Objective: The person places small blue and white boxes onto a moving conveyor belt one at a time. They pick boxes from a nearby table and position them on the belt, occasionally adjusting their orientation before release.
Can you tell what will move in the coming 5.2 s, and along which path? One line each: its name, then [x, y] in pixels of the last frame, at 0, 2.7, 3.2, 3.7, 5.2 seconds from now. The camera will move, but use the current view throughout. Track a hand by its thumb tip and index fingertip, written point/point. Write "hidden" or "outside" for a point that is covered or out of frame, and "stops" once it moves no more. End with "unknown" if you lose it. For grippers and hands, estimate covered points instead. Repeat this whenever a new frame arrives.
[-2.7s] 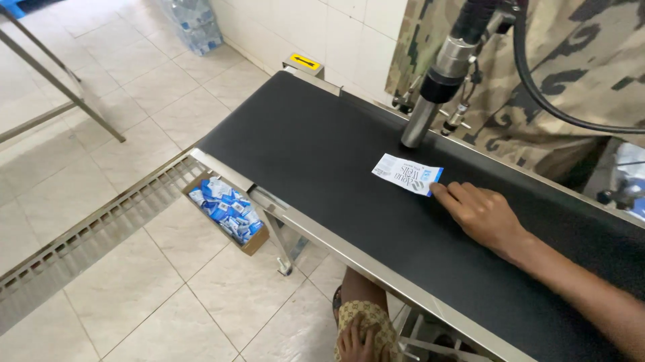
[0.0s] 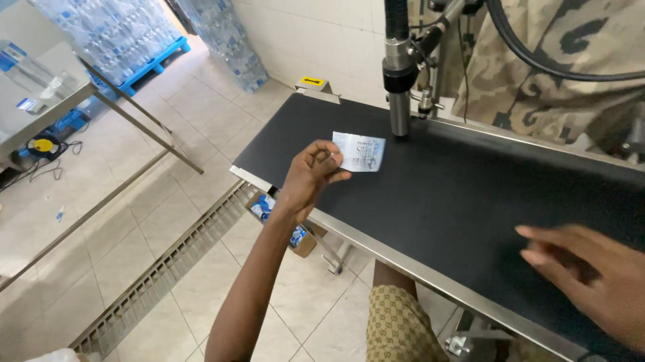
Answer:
blue and white Aqua Wells label: [359, 152] [343, 111] [284, 87] [298, 97] [618, 192]
left hand: [340, 156]/[337, 155] [338, 108]/[325, 103] [280, 90]/[279, 91] [284, 98]/[286, 92] [360, 261]/[367, 255]

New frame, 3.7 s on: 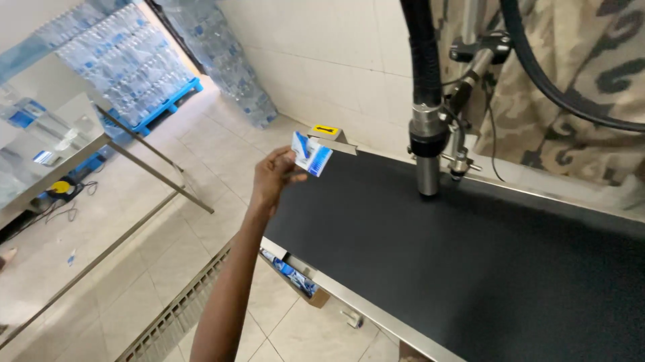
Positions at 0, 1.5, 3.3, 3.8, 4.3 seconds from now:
blue and white Aqua Wells label: [310, 154] outside [346, 200] [543, 309] [596, 317]
left hand: [295, 157]/[297, 149] [388, 354]/[395, 340] [336, 197]/[336, 194] [536, 314]/[515, 296] [606, 319]/[601, 285]
right hand: [603, 281]/[584, 248] outside unknown

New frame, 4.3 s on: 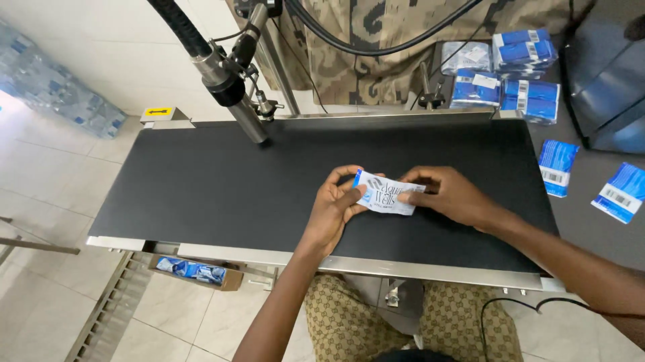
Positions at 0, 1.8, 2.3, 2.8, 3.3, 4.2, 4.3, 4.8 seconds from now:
blue and white Aqua Wells label: [388, 194] [268, 130] [207, 130] [238, 164] [374, 196] [393, 193] [386, 202] [397, 202]
left hand: [365, 187]/[362, 167] [197, 135]/[197, 131] [194, 126]/[198, 127] [222, 161]/[218, 154] [354, 201]/[337, 195] [355, 196]/[353, 183] [364, 199]/[365, 188] [378, 206]/[366, 177]

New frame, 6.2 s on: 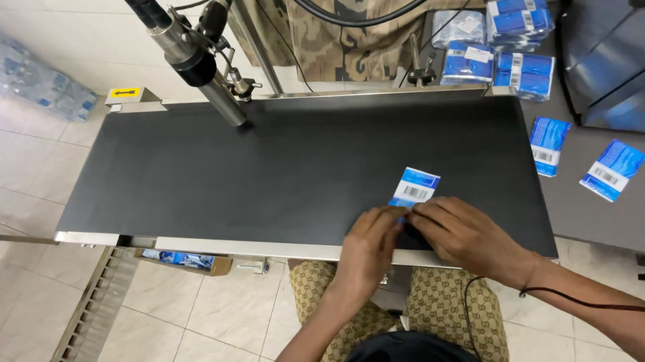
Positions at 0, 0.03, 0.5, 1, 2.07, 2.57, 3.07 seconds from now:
blue and white Aqua Wells label: [412, 194] [410, 195] [401, 178] [415, 110] [214, 121] [137, 121] [272, 190]
left hand: [396, 227]/[403, 211] [392, 221]/[402, 212] [367, 208]/[369, 197] [318, 226]/[321, 214] [193, 123]/[180, 123] [123, 127]/[119, 123] [237, 190]/[230, 189]
right hand: [422, 229]/[409, 217] [418, 231]/[407, 217] [432, 167]/[423, 170] [456, 125]/[427, 117] unknown

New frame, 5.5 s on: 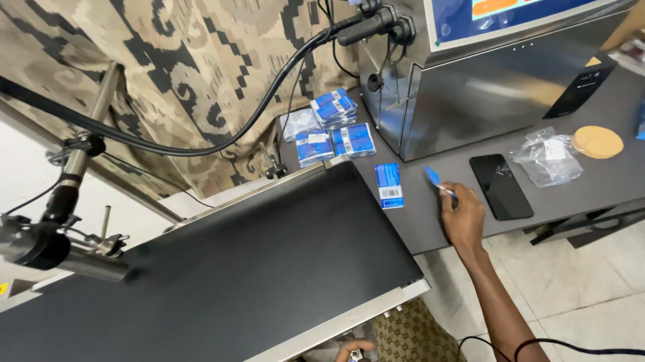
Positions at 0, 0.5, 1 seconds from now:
blue label with barcode: [438, 183] [388, 181] [429, 245]
blue label with barcode: [389, 185] [390, 189] [431, 246]
right hand: [444, 192]/[441, 188] [398, 198]/[387, 192] [427, 257]/[424, 243]

